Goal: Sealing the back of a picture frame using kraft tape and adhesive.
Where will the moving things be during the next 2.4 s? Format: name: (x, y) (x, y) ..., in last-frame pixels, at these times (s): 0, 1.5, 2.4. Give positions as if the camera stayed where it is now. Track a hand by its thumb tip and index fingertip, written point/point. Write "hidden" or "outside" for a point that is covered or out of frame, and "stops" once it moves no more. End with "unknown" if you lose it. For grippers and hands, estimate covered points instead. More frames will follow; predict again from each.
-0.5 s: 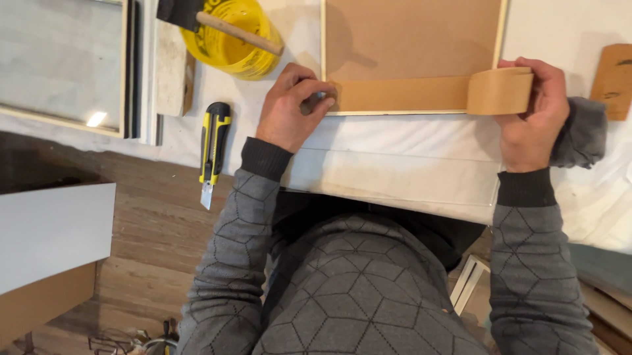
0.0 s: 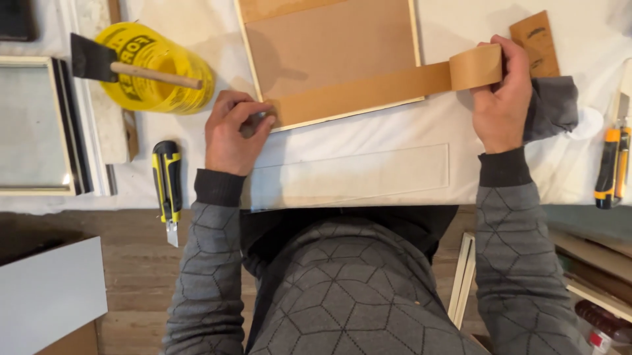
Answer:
roll of brown kraft tape: (475, 67) (480, 66) (496, 56)
left hand: (272, 120)/(267, 109) (380, 118)/(396, 93) (383, 115)/(395, 90)
right hand: (472, 71)/(492, 46) (413, 103)/(423, 93) (423, 75)/(432, 81)

